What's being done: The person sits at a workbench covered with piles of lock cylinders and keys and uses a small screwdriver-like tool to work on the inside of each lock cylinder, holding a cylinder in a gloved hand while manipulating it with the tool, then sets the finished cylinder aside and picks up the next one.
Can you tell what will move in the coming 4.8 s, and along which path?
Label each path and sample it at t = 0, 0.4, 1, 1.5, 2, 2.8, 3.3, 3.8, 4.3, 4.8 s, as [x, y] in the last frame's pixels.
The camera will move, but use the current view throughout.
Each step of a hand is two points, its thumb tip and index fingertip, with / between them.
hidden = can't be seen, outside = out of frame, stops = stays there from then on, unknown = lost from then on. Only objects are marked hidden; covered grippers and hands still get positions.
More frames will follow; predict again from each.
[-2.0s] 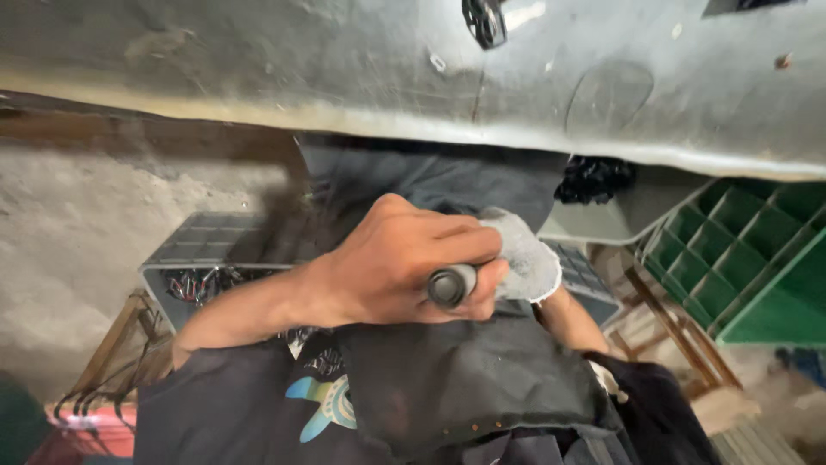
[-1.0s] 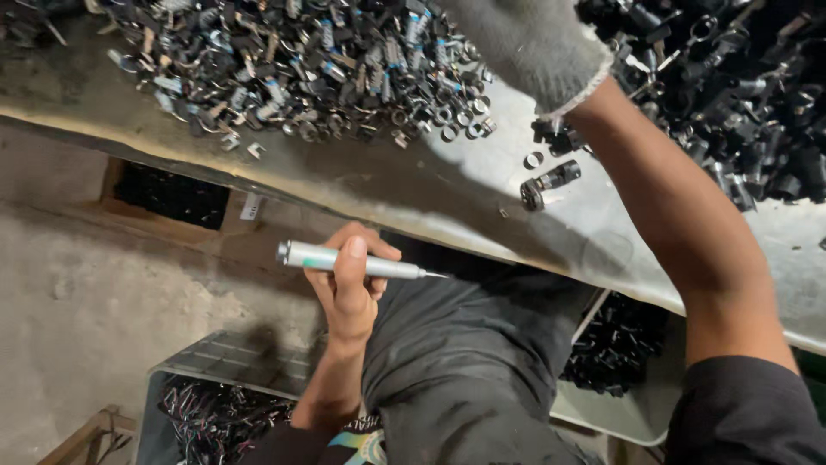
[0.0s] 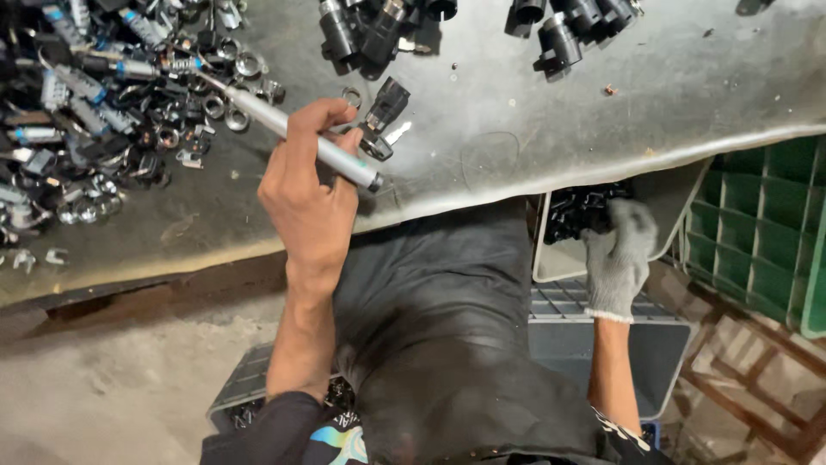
silver pen-style screwdriver: [299, 134] [330, 133] [354, 189] [307, 190] [321, 290] [372, 269] [364, 263] [362, 261] [366, 272] [380, 279]
black lock cylinder with blue face: [387, 103] [385, 113] [437, 191] [473, 183] [440, 214] [443, 209] [442, 207] [438, 209] [432, 216] [449, 216]
pair of black-headed keys on a ring: [378, 143] [386, 164] [396, 195] [386, 171] [376, 144] stops
silver lock cap ring: [376, 123] [370, 129] [423, 191] [460, 186] [435, 220] [444, 210] [444, 208] [440, 210] [434, 217] [450, 218]
left hand: [361, 130]/[341, 111] [383, 150]/[355, 113] [411, 201]/[385, 178] [360, 200]/[359, 162] [326, 271]/[356, 242] [364, 261]/[384, 240] [354, 254]/[378, 238] [352, 254]/[374, 239] [357, 265]/[377, 244] [377, 272]/[392, 252]
right hand: [584, 229]/[614, 202] [467, 191]/[468, 178] [435, 194]/[436, 168] [477, 178]/[481, 146] [441, 219]/[437, 202] [457, 199]/[446, 202] [453, 196]/[446, 196] [446, 199]/[439, 194] [444, 205]/[434, 205] [449, 212]/[446, 198]

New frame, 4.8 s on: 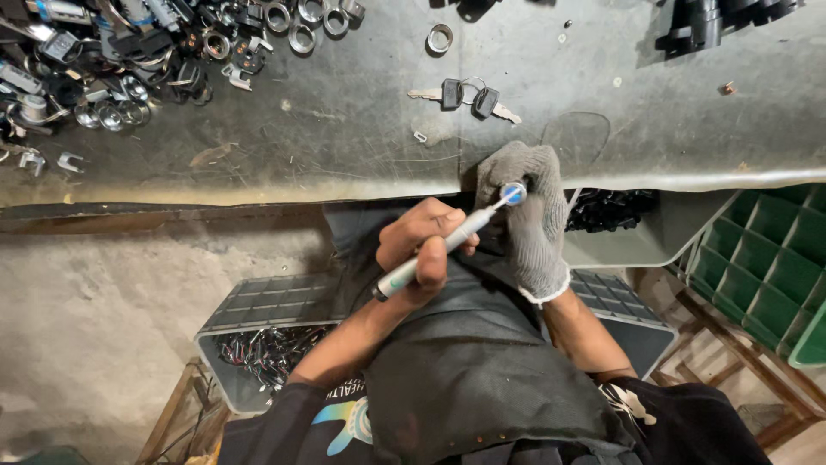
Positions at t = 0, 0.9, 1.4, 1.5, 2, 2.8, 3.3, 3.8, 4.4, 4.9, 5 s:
silver pen-style screwdriver: [439, 251] [436, 265] [440, 273] [442, 268] [452, 242] [458, 232] [468, 222] [456, 214] [448, 220] [447, 214] [455, 209]
black lock cylinder with blue face: [515, 192] [537, 216] [502, 209] [504, 211] [493, 191] [531, 202] [541, 179] [534, 163] [528, 177] [526, 177] [537, 175]
silver lock cap ring: [514, 194] [505, 203] [500, 209] [503, 211] [511, 208] [526, 201] [537, 177] [531, 161] [524, 176] [523, 176] [534, 174]
left hand: [438, 242]/[454, 223] [435, 304]/[456, 234] [451, 277]/[463, 232] [457, 277]/[465, 232] [460, 247]/[455, 208] [468, 243]/[469, 214] [481, 229]/[480, 210] [454, 225]/[461, 206] [463, 225]/[457, 204] [466, 224]/[461, 199] [474, 215]/[469, 197]
right hand: [517, 188]/[512, 171] [511, 218]/[509, 208] [471, 208]/[479, 194] [466, 207]/[476, 193] [466, 192]/[471, 177] [482, 215]/[504, 204] [510, 140]/[509, 148] [497, 171]/[509, 165] [474, 170]/[490, 170] [481, 149]/[492, 159] [494, 145]/[502, 150]

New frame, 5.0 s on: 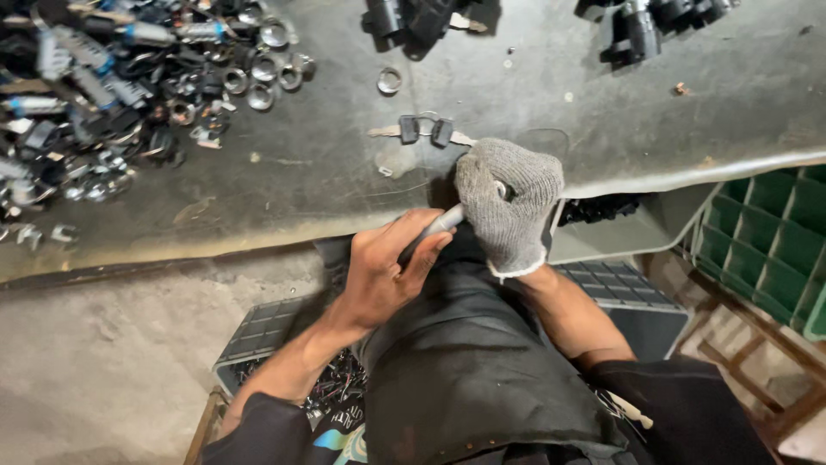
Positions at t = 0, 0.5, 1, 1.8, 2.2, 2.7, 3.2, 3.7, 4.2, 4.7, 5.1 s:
silver pen-style screwdriver: [430, 231] [439, 231] [393, 229] [392, 245] [397, 209] [401, 216] [428, 200] [416, 188] [387, 174] [354, 158] [323, 144]
black lock cylinder with blue face: [503, 191] [499, 187] [473, 187] [467, 228] [469, 201] [477, 209] [470, 204] [470, 188] [462, 153] [455, 121] [446, 105]
silver lock cap ring: [499, 190] [495, 186] [470, 183] [466, 224] [465, 200] [475, 210] [473, 204] [467, 175] [461, 146] [456, 118] [431, 92]
left hand: [448, 236]/[442, 218] [449, 233]/[447, 225] [397, 232]/[398, 211] [414, 250]/[413, 224] [411, 218]/[406, 197] [411, 233]/[404, 214] [427, 216]/[415, 195] [421, 201]/[408, 188] [413, 168]/[424, 157] [403, 159]/[410, 151] [340, 141]/[327, 140]
right hand: [458, 167]/[467, 170] [461, 150]/[464, 166] [419, 196]/[444, 189] [409, 236]/[431, 225] [420, 242]/[433, 229] [430, 234]/[442, 231] [442, 260]/[431, 218] [428, 233]/[454, 221] [418, 145]/[431, 173] [410, 149]/[423, 166] [390, 112]/[385, 58]

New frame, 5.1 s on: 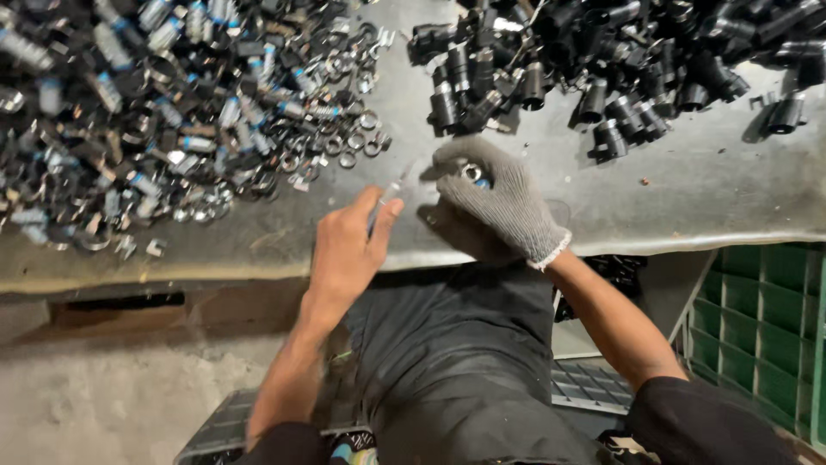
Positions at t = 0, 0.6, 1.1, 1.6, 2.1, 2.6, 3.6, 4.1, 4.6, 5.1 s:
silver pen-style screwdriver: [383, 204] [533, 460] [495, 395] [398, 249] [454, 184] [474, 242] [458, 262] [330, 253] [357, 266] [377, 284]
black lock cylinder with blue face: [481, 181] [453, 177] [552, 207] [535, 187] [552, 201] [538, 204] [521, 236] [524, 285] [504, 305] [501, 302]
pair of black-headed keys on a ring: [465, 185] [465, 185] [465, 185] [465, 185] [478, 204] [489, 219] [476, 246] hidden hidden hidden
silver lock cap ring: [471, 172] [410, 190] stops
left hand: [398, 202]/[384, 203] outside [476, 452]/[521, 418] [455, 289]/[443, 239] [464, 194]/[461, 172] [490, 234]/[491, 214] [479, 257]/[479, 235] [307, 241]/[327, 214] [375, 270]/[332, 240] [383, 313]/[362, 224]
right hand: [441, 182]/[440, 149] [419, 170]/[419, 120] [526, 197]/[535, 173] [523, 202]/[541, 185] [566, 205]/[553, 184] [551, 190]/[541, 179] [517, 246]/[521, 199] [487, 288]/[500, 258] [478, 322]/[475, 281] [485, 315]/[482, 277]

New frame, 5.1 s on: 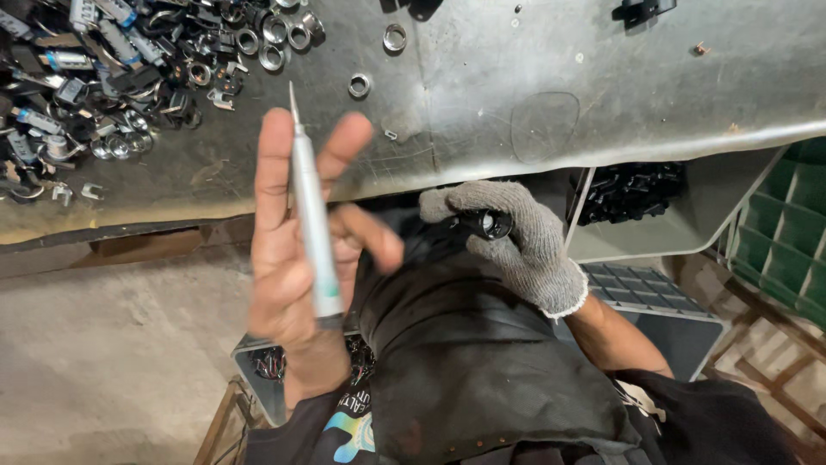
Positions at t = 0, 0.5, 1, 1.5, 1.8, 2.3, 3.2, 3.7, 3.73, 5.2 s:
silver pen-style screwdriver: [312, 220] [332, 246] [354, 277] [415, 248] [420, 250] [448, 211] [351, 310] [354, 319] [347, 330] [192, 296]
black lock cylinder with blue face: [489, 223] [491, 231] [488, 240] [489, 241] [491, 241] [507, 249] [532, 261] [493, 256] [494, 257] hidden
left hand: [318, 256]/[288, 141] [341, 260]/[293, 174] [396, 285]/[388, 245] [471, 242]/[448, 231] [475, 245]/[455, 235] [487, 222]/[452, 229] [434, 258]/[415, 263] [451, 291]/[452, 278] [451, 287]/[447, 275] [187, 283]/[227, 270]
right hand: [471, 238]/[464, 195] [472, 254]/[461, 217] [473, 263]/[459, 237] [472, 259]/[465, 217] [477, 257]/[466, 213] [467, 265]/[464, 251] [493, 264]/[491, 240] [486, 272]/[477, 236] [484, 272]/[475, 236] outside

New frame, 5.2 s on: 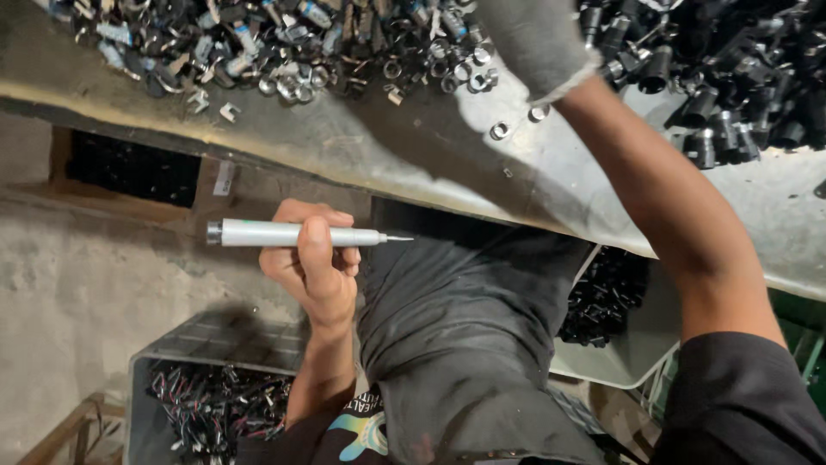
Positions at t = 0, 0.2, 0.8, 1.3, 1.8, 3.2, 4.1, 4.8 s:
silver pen-style screwdriver: [302, 235] [321, 230] [472, 130] [480, 145] [470, 157] [534, 223] [503, 172] [518, 266]
black lock cylinder with blue face: hidden hidden hidden hidden hidden [600, 237] [624, 239] [586, 270]
pair of black-headed keys on a ring: hidden hidden hidden hidden hidden [566, 232] [548, 170] [547, 158]
left hand: [314, 221]/[336, 227] [334, 218]/[353, 227] [510, 157]/[505, 143] [517, 155]/[483, 144] [512, 175]/[493, 171] [563, 246]/[564, 231] [538, 202]/[539, 170] [514, 278]/[520, 250]
right hand: outside outside [616, 318]/[645, 300] [652, 303]/[717, 306] [657, 206]/[696, 189] [606, 238]/[607, 223] [626, 239]/[629, 233] [583, 273]/[563, 257]

